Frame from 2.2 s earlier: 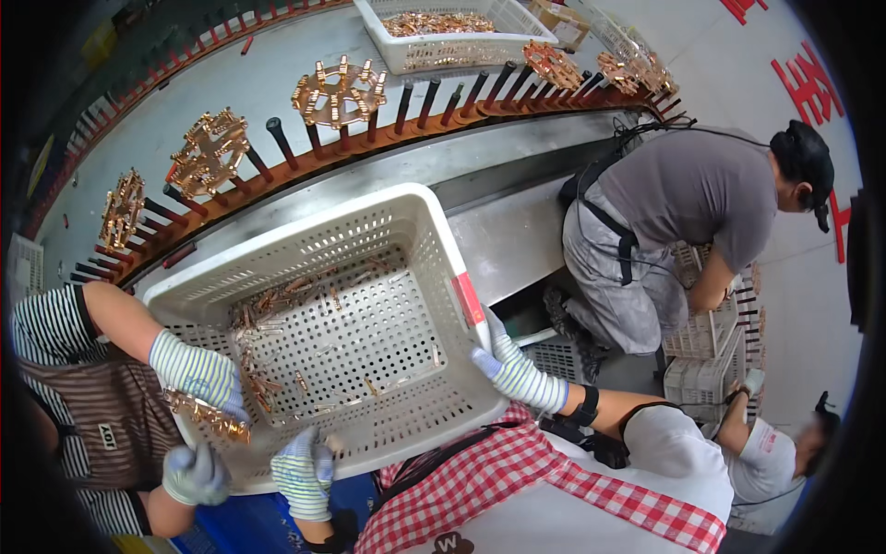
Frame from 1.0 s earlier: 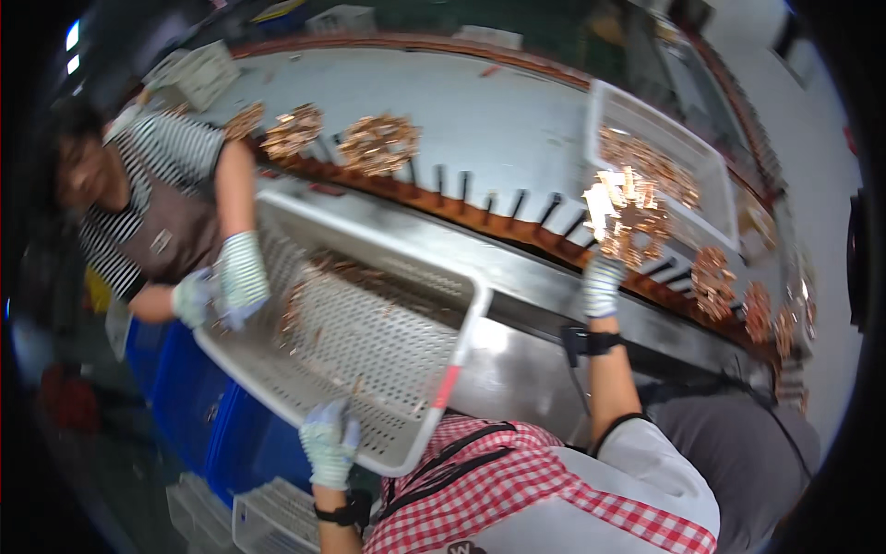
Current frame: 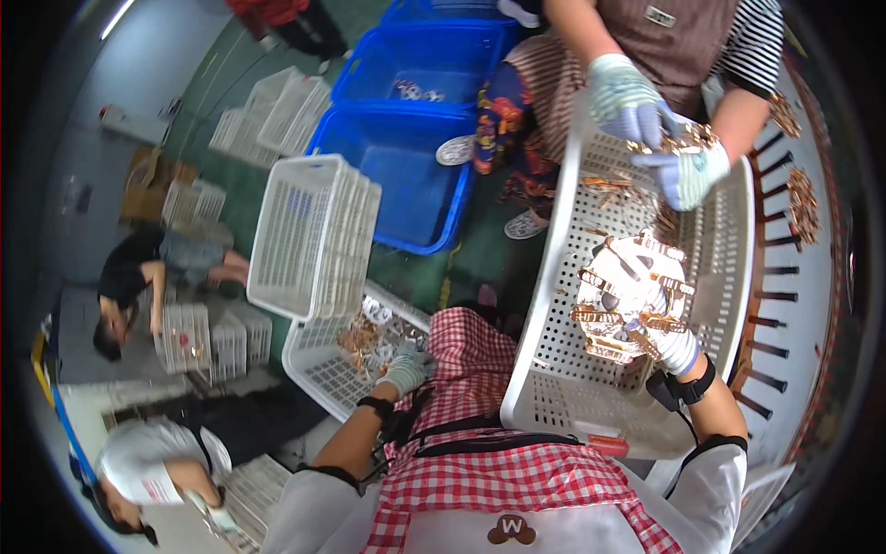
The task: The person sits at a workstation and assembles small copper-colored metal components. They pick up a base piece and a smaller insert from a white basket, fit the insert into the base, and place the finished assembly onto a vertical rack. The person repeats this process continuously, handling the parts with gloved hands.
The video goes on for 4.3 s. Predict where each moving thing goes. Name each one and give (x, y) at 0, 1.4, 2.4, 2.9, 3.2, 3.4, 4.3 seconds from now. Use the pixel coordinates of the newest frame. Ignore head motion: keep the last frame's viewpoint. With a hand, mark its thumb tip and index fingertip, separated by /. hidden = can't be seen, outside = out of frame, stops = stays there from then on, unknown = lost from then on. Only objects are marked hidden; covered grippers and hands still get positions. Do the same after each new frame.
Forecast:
round copper-colored fixture with clips: (633, 295) (522, 307) (516, 398) (511, 497) (439, 487) (432, 476) (541, 509)
left hand: (438, 366)/(432, 361) (524, 422)/(516, 404) (460, 491)/(454, 468) (482, 464)/(475, 447) (380, 463)/(365, 434) (371, 458)/(358, 429) (531, 462)/(540, 446)
right hand: (634, 318)/(626, 275) (557, 275)/(541, 264) (501, 351)/(488, 310) (527, 477)/(503, 431) (530, 500)/(529, 480) (542, 493)/(544, 473) unknown

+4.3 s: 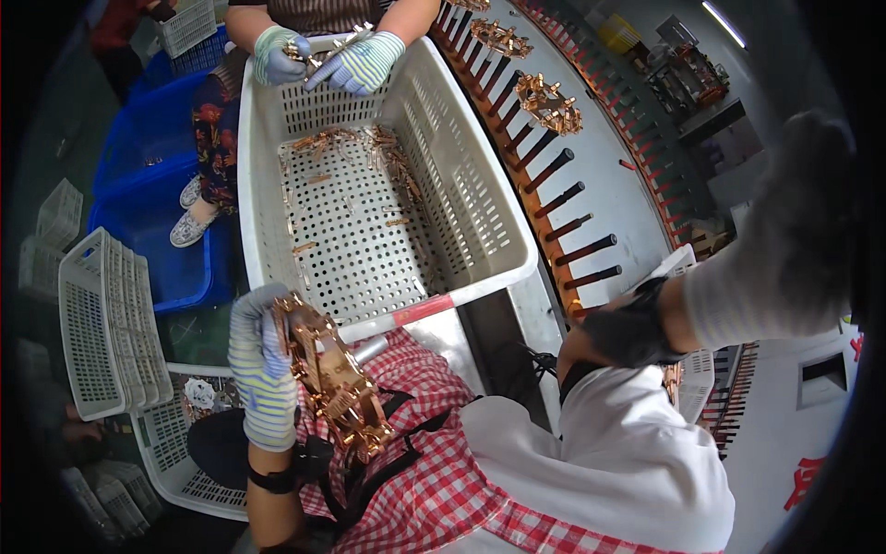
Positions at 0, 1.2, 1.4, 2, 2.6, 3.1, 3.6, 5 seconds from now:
round copper-colored fixture with clips: (332, 377) (259, 471) outside (186, 483) (170, 502) (230, 502) (383, 543) (548, 458)
left hand: (267, 309)/(276, 294) (214, 411)/(218, 372) (182, 534)/(171, 482) (173, 468)/(177, 446) (184, 452)/(198, 441) (191, 455)/(205, 444) (331, 524)/(287, 507) (522, 510)/(515, 508)

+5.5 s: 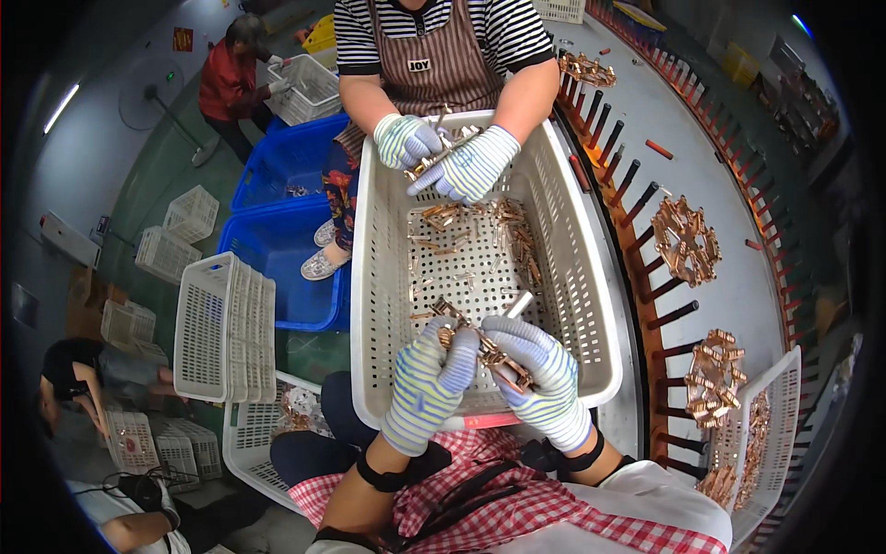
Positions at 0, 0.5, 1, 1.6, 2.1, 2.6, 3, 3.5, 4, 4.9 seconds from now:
round copper-colored fixture with clips: (485, 346) (541, 396) (518, 532) outside outside outside hidden hidden hidden hidden
left hand: (476, 339)/(469, 333) (455, 460)/(444, 439) (463, 515)/(467, 506) outside outside outside unknown
right hand: (493, 364)/(491, 330) (563, 406)/(568, 383) (544, 536)/(555, 527) outside outside outside unknown

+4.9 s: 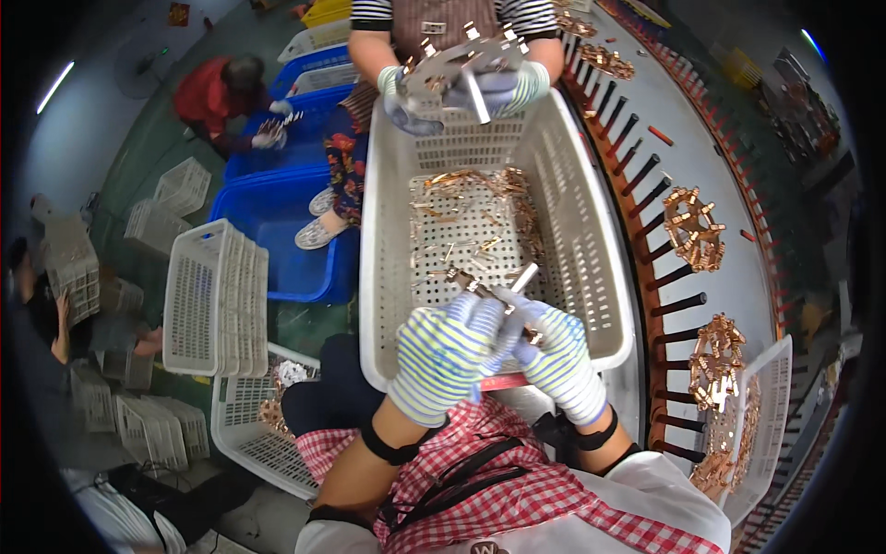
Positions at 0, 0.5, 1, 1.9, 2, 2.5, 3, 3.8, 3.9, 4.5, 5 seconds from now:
round copper-colored fixture with clips: (491, 299) (512, 374) (168, 391) hidden hidden hidden hidden hidden hidden hidden hidden
round copper-colored fixture with clips: (717, 468) (717, 468) (717, 468) (728, 385) (752, 365) outside (585, 544) outside outside outside hidden
left hand: (508, 326)/(495, 315) (462, 398)/(452, 362) (163, 408)/(172, 399) (410, 521)/(405, 466) (423, 536)/(432, 495) outside outside outside outside unknown
right hand: (514, 343)/(503, 301) (561, 380)/(543, 378) (576, 464)/(550, 419) (729, 427)/(718, 409) (752, 406)/(744, 382) outside outside outside outside outside unknown

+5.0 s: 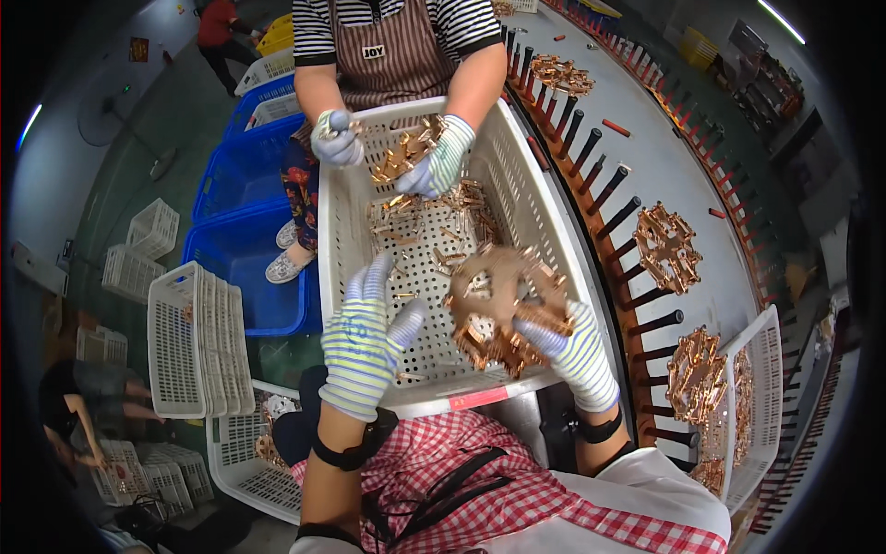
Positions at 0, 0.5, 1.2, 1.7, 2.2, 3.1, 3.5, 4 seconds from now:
round copper-colored fixture with clips: (508, 307) (494, 390) (499, 533) outside outside outside outside outside
round copper-colored fixture with clips: hidden hidden (694, 549) (694, 549) (694, 549) (694, 549) (694, 549) outside
left hand: (421, 296)/(395, 272) (464, 431)/(473, 425) (449, 526)/(456, 521) outside outside outside outside outside
right hand: (521, 329)/(517, 314) (499, 442)/(508, 384) (496, 545)/(497, 530) outside outside outside unknown

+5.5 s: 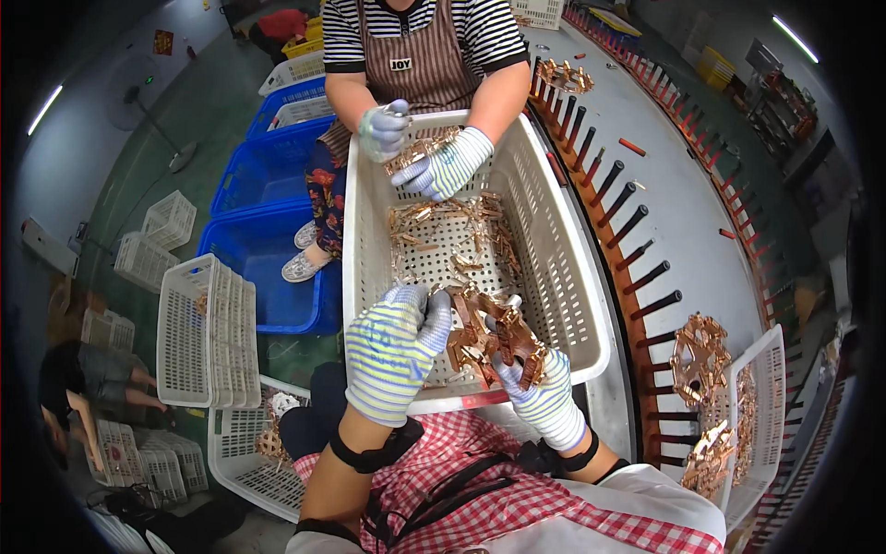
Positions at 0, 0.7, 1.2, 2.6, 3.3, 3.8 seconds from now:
round copper-colored fixture with clips: (494, 337) (500, 432) (507, 497) outside outside outside
left hand: (442, 301)/(427, 305) (453, 437)/(447, 431) (485, 518)/(463, 512) outside outside unknown
right hand: (492, 364)/(495, 342) (503, 479)/(511, 448) (511, 539)/(515, 521) outside unknown

